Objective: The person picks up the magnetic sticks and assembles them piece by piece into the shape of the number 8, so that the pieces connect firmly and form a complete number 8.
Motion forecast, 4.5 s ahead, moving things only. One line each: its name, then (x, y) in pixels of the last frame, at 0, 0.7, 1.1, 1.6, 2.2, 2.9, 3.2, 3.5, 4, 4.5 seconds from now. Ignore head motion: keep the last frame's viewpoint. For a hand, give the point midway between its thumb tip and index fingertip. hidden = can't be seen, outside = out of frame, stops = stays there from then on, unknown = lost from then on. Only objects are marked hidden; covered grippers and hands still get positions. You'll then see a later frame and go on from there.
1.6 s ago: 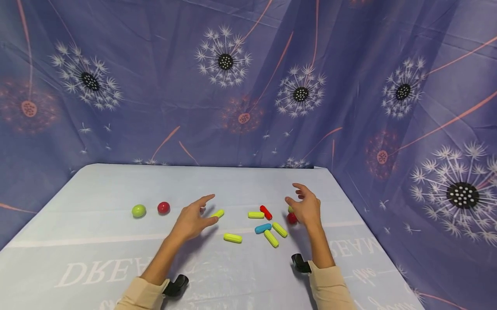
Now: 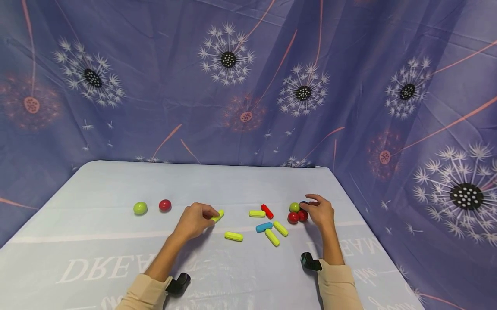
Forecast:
dark blue magnetic ball: (304, 205) (304, 205) (304, 205) (304, 205) (304, 204) (292, 190) (282, 191) (270, 194) (249, 206) (240, 215)
right hand: (306, 201) (307, 204) (307, 204) (307, 205) (307, 203) (294, 188) (283, 189) (270, 193) (248, 205) (238, 216)

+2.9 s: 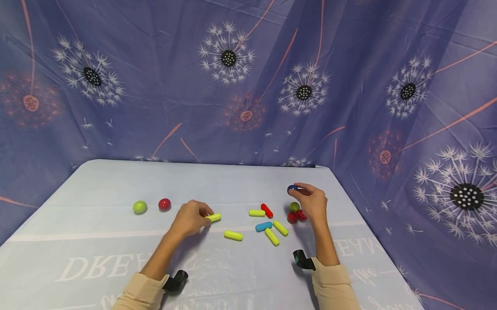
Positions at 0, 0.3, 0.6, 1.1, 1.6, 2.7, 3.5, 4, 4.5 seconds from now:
dark blue magnetic ball: (292, 189) (282, 190) (269, 193) (248, 205) (240, 215) (235, 222) stops
left hand: (209, 221) (209, 220) (209, 219) (210, 219) (213, 220) (218, 224) (213, 218) (194, 206) (174, 201)
right hand: (294, 188) (283, 189) (270, 192) (247, 205) (238, 215) (233, 221) stops

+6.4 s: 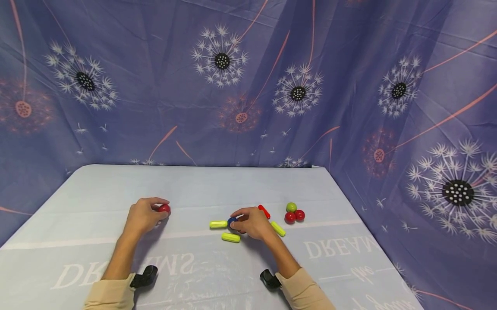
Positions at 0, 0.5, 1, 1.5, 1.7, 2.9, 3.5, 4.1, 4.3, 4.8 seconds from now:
red magnetic ball: (165, 210) (181, 215) (191, 223) (200, 225) (201, 226) (203, 226) (203, 226) (203, 225) (204, 225) (203, 221)
left hand: (165, 211) (183, 218) (193, 226) (202, 229) (204, 230) (206, 230) (206, 230) (202, 227) (202, 227) (202, 222)

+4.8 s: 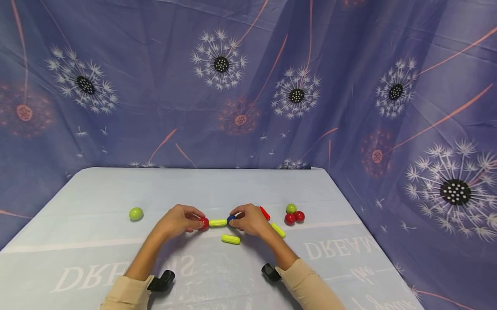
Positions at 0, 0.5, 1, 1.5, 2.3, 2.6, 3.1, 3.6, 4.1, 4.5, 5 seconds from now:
yellow-green magnetic stick: (218, 222) (217, 215) (218, 213) stops
dark blue magnetic ball: (231, 220) (231, 212) stops
red magnetic ball: (203, 223) (204, 215) stops
yellow-green magnetic stick: (231, 239) (231, 239) (231, 239) (231, 239) (231, 239) (229, 239) (229, 239) (225, 235) (215, 231) (212, 230) (211, 228)
left hand: (203, 224) (203, 216) (203, 213) stops
right hand: (229, 222) (228, 214) (228, 211) (231, 208) (227, 238) (228, 243) (228, 244) (222, 240) (213, 236) (210, 235) (210, 231)

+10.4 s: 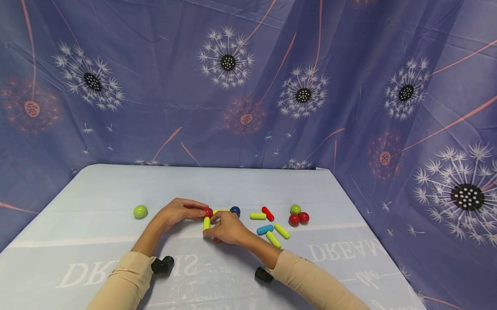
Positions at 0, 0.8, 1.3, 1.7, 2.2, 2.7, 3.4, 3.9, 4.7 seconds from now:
left hand: (204, 212) (204, 211) (204, 211) (204, 211) (204, 211) (199, 209) (153, 197) (135, 205) (138, 212)
right hand: (205, 231) (214, 206) (209, 209) (206, 213) stops

